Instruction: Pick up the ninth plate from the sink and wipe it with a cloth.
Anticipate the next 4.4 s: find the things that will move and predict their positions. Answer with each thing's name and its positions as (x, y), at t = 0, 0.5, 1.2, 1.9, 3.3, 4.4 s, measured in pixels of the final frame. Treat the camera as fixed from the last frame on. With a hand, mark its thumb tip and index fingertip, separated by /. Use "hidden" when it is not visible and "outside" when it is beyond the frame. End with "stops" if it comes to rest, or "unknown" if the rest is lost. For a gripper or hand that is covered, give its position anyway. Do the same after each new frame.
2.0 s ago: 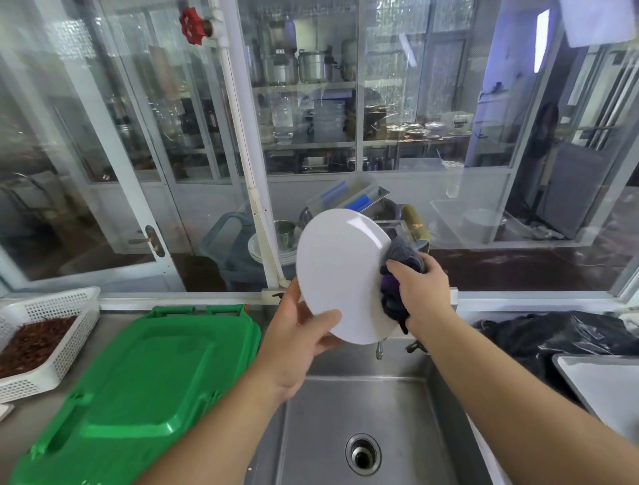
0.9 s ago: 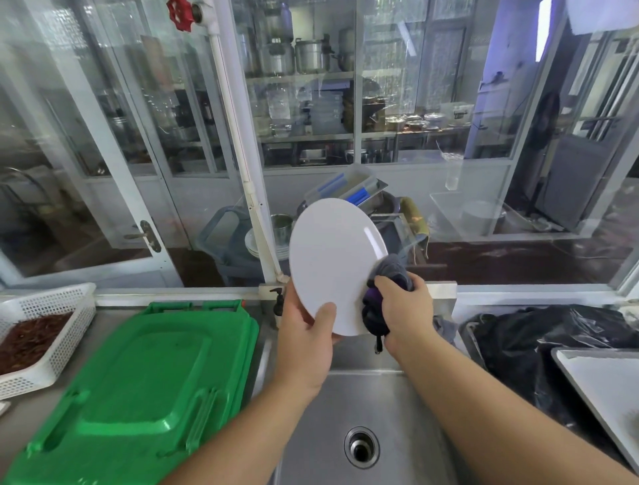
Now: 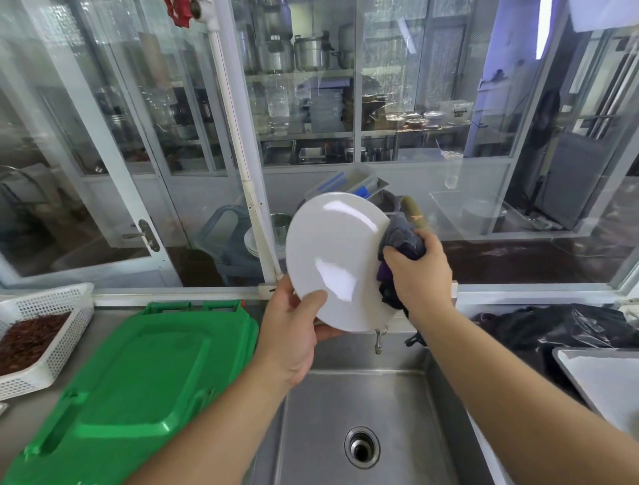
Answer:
white round plate: (340, 262) (344, 263) (360, 277) (358, 279) (329, 261) (354, 273)
grey and purple cloth: (398, 254) (393, 284) (410, 255) (411, 270) (383, 268) (370, 286)
left hand: (328, 293)/(322, 266) (345, 306)/(327, 270) (324, 289)/(327, 251) (328, 287)/(325, 256) (309, 289)/(300, 248) (330, 314)/(351, 255)
right hand: (389, 243)/(408, 228) (390, 272)/(406, 261) (400, 251)/(416, 231) (400, 265)/(417, 247) (375, 268)/(382, 255) (373, 258)/(357, 266)

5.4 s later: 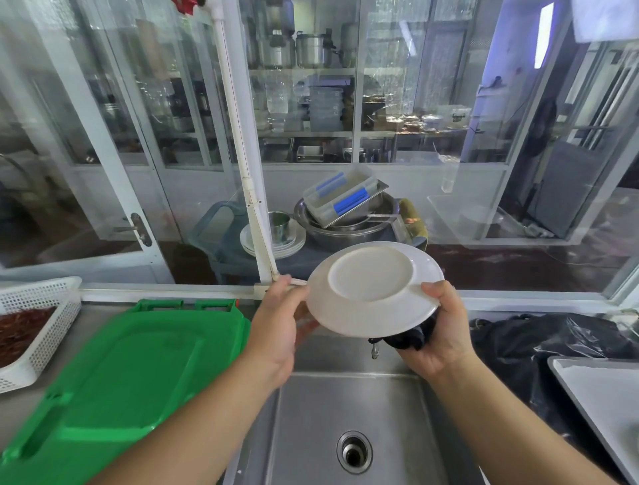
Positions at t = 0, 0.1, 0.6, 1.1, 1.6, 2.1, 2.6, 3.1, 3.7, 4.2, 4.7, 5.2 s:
white round plate: (374, 289) (372, 288) (357, 292) (360, 306) (367, 365) (346, 281) (347, 276) (355, 322) (359, 312) (353, 277) (355, 306) (335, 270)
grey and purple cloth: (409, 337) (408, 337) (407, 348) (401, 259) (310, 269) (396, 251) (400, 290) (398, 282) (370, 245) (392, 312) (402, 257) (396, 277)
left hand: (307, 286)/(309, 274) (313, 287)/(324, 285) (323, 297)/(322, 284) (333, 315)/(339, 297) (344, 331)/(356, 314) (333, 303)/(333, 285) (345, 319)/(340, 283) (325, 317)/(335, 295) (340, 317)/(342, 291) (353, 314)/(352, 283) (325, 298)/(333, 279) (332, 284)/(331, 257)
right hand: (415, 288)/(389, 273) (414, 289)/(386, 277) (424, 283)/(383, 295) (402, 245)/(394, 238) (316, 302)/(309, 277) (386, 220)/(382, 225) (391, 252)/(383, 259) (386, 254)/(386, 254) (359, 233)/(354, 225) (383, 268)/(371, 281) (393, 242)/(395, 234) (393, 244)/(392, 247)

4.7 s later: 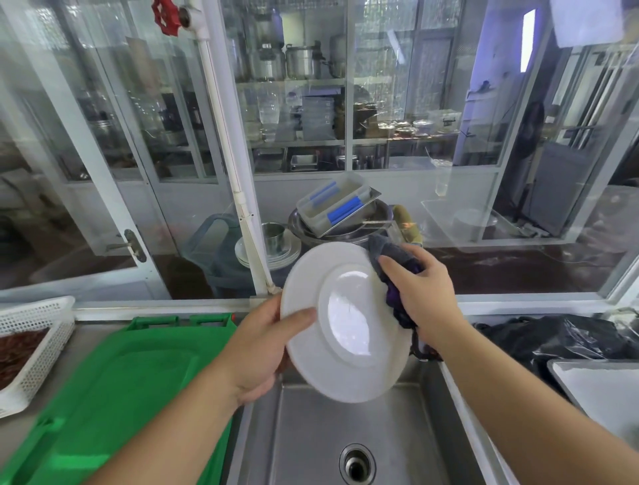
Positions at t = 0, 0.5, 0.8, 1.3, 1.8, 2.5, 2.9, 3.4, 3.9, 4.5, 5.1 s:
white round plate: (346, 322) (325, 286) (329, 292) (341, 312) (316, 290) (308, 294) (326, 335) (343, 316) (304, 273) (333, 319) (326, 302)
grey and purple cloth: (392, 270) (387, 290) (383, 313) (394, 267) (376, 300) (362, 267) (328, 263) (354, 243) (378, 309) (395, 305) (386, 327)
left hand: (315, 316)/(323, 296) (320, 302)/(319, 274) (342, 327)/(328, 293) (308, 313)/(313, 291) (303, 294)/(302, 280) (298, 298)/(299, 280) (322, 306)/(325, 292) (326, 312)/(327, 290) (299, 293)/(293, 264) (297, 303)/(308, 292) (308, 302)/(307, 287)
right hand: (382, 255)/(384, 246) (383, 257)/(382, 259) (382, 278)/(381, 281) (382, 250)/(385, 241) (365, 292)/(367, 288) (354, 278)/(354, 262) (327, 276)/(321, 261) (346, 221)/(342, 223) (375, 271)/(370, 277) (388, 268)/(387, 270) (385, 289)/(382, 295)

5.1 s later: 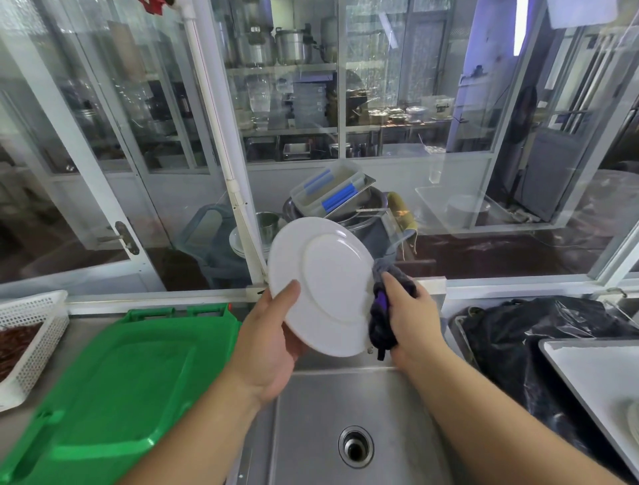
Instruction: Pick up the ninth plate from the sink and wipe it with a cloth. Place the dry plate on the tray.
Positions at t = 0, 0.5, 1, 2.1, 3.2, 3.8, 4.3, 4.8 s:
white round plate: (323, 286) (310, 295) (299, 301) outside outside outside outside outside
grey and purple cloth: (383, 310) (351, 347) (351, 352) outside outside outside outside outside
left hand: (306, 286)/(304, 272) (313, 308)/(313, 291) (291, 340)/(292, 327) outside outside outside outside outside
right hand: (382, 272)/(379, 279) (358, 312)/(354, 319) (343, 324)/(342, 327) outside outside outside outside outside

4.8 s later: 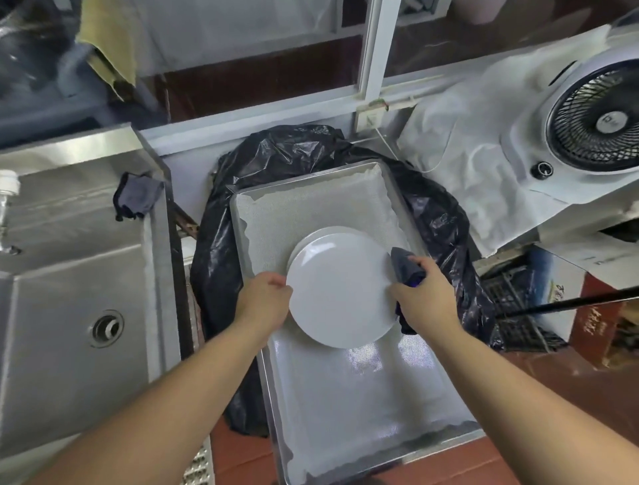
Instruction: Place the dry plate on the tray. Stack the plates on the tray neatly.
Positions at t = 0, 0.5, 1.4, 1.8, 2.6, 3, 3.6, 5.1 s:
white round plate: (342, 290) (339, 286) (339, 277) stops
grey and purple cloth: (406, 275) (399, 271) (424, 280) (394, 310) (183, 396) (147, 407) (136, 419) (149, 409)
left hand: (286, 291)/(294, 284) (285, 280)/(287, 276) (277, 278)/(276, 278) (268, 333)/(265, 324) outside/(121, 464) outside/(92, 483) outside/(88, 468) (307, 367)/(288, 346)
right hand: (396, 287)/(404, 256) (392, 286)/(395, 257) (409, 285)/(419, 261) (378, 322)/(383, 296) (189, 432)/(165, 393) (154, 435)/(130, 406) (145, 449)/(129, 401) (403, 299)/(411, 289)

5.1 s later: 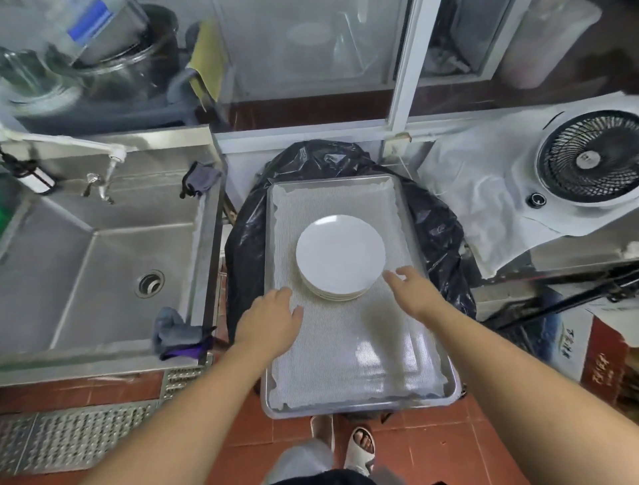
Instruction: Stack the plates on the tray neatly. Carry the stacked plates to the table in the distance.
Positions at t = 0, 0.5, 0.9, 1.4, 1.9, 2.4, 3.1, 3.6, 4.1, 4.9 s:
white round plate: (340, 254) (341, 255) (341, 257) (342, 259) (342, 260) (340, 271) (326, 316) (188, 478) outside hidden
stack of white plates: (340, 263) (341, 262) (342, 262) (343, 265) (343, 266) (341, 277) (326, 318) (196, 465) outside hidden
left hand: (299, 303)/(289, 291) (305, 249)/(299, 254) (312, 239)/(308, 252) (316, 243)/(317, 250) (314, 243)/(318, 247) (308, 254)/(313, 260) (285, 317)/(292, 314) outside outside unknown
right hand: (385, 269)/(397, 270) (370, 242)/(381, 255) (366, 231)/(369, 246) (355, 245)/(359, 255) (356, 246)/(359, 254) (355, 258)/(354, 263) (338, 292)/(337, 291) (182, 448)/(193, 425) outside unknown

